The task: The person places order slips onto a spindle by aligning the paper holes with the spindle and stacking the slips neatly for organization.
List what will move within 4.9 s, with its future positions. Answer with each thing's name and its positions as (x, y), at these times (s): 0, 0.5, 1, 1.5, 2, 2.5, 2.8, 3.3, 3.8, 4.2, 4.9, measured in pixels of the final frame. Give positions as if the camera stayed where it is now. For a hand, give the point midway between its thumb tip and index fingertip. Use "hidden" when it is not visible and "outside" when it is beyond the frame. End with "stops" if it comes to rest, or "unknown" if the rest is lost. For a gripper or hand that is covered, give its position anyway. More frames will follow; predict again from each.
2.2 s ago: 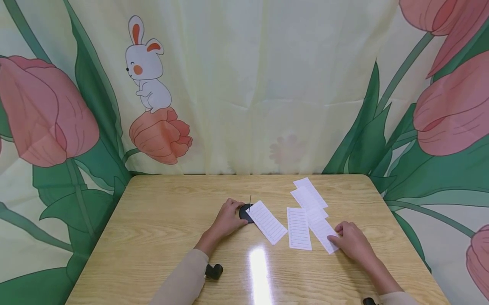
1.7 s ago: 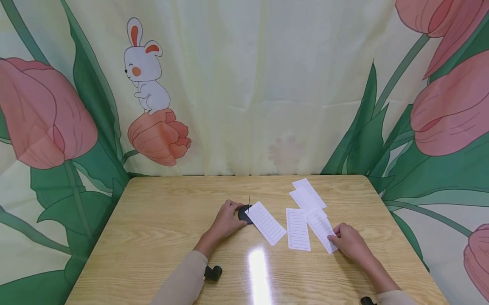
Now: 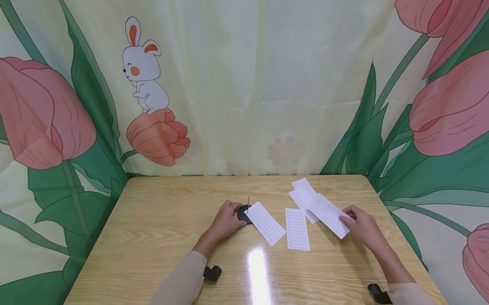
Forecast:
white lined order slip: (329, 215) (320, 206) (309, 198) (295, 191) (280, 188) (274, 191) (273, 196) (272, 200) stops
left hand: (247, 215) (246, 213) (244, 202) (246, 187) (254, 182) (255, 184) (254, 187) (254, 192) stops
right hand: (345, 217) (339, 207) (325, 198) (310, 192) (294, 189) (288, 191) (286, 198) (284, 202) stops

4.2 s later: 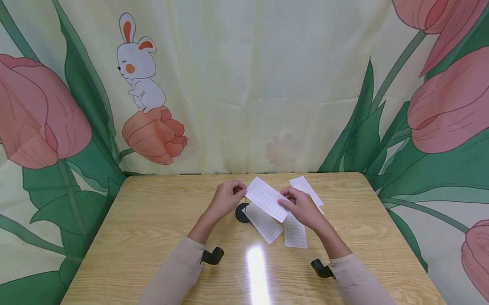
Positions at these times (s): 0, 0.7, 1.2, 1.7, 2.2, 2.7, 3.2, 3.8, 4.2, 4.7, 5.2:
white lined order slip: (269, 199) (268, 201) (267, 202) (266, 207) (264, 213) (263, 217) (262, 221) stops
left hand: (249, 192) (249, 192) (249, 193) (249, 196) (248, 201) (247, 205) (248, 208) (248, 208) (247, 207) (247, 210) (247, 213)
right hand: (281, 201) (280, 203) (280, 205) (279, 209) (276, 216) (276, 220) (275, 224) (276, 224) (288, 221) (304, 227) (304, 232)

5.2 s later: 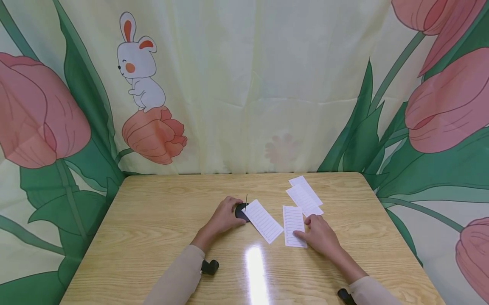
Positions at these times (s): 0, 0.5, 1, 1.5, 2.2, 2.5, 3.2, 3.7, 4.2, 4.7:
white lined order slip: (294, 226) (297, 226) (300, 226) (301, 226) (301, 226) (302, 226) (306, 222) (307, 213) (304, 201) (294, 193)
left hand: (247, 213) (247, 213) (247, 213) (247, 214) (247, 213) (247, 213) (247, 213) (247, 214) (246, 210) (242, 197)
right hand: (304, 231) (307, 229) (312, 231) (313, 231) (312, 230) (314, 230) (319, 222) (321, 213) (317, 203) (308, 193)

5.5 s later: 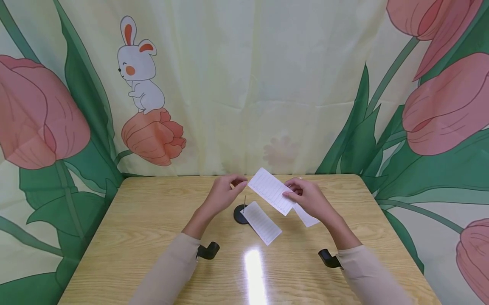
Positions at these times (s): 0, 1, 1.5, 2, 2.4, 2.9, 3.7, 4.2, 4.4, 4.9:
white lined order slip: (272, 191) (266, 199) (267, 200) (267, 202) (266, 202) (266, 205) (264, 210) (262, 215) (262, 218) (262, 222)
left hand: (250, 183) (250, 190) (250, 193) (249, 193) (249, 193) (249, 194) (248, 199) (247, 205) (247, 207) (246, 209)
right hand: (286, 193) (280, 199) (280, 201) (280, 202) (279, 203) (278, 206) (276, 212) (275, 218) stops

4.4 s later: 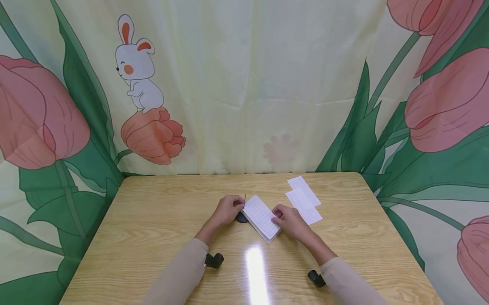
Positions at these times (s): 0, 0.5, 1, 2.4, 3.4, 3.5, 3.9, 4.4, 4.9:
right hand: (275, 219) (275, 220) (274, 222) (321, 216) (315, 217) (315, 216) (316, 217) (319, 213) (323, 208)

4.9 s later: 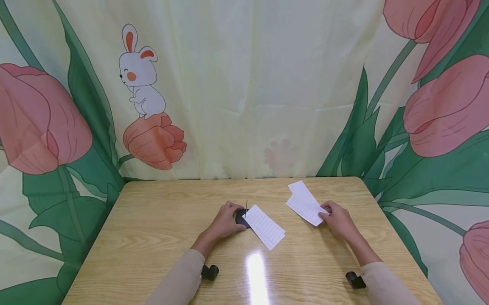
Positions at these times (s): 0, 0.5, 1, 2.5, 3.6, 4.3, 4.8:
white lined order slip: (307, 208) (310, 200) (303, 193) (275, 191) (271, 201) (270, 203) (270, 205)
left hand: (248, 219) (248, 216) (242, 202) (255, 184) (251, 195) stops
right hand: (324, 213) (328, 205) (322, 197) (292, 196) (287, 205) (287, 207) (286, 209)

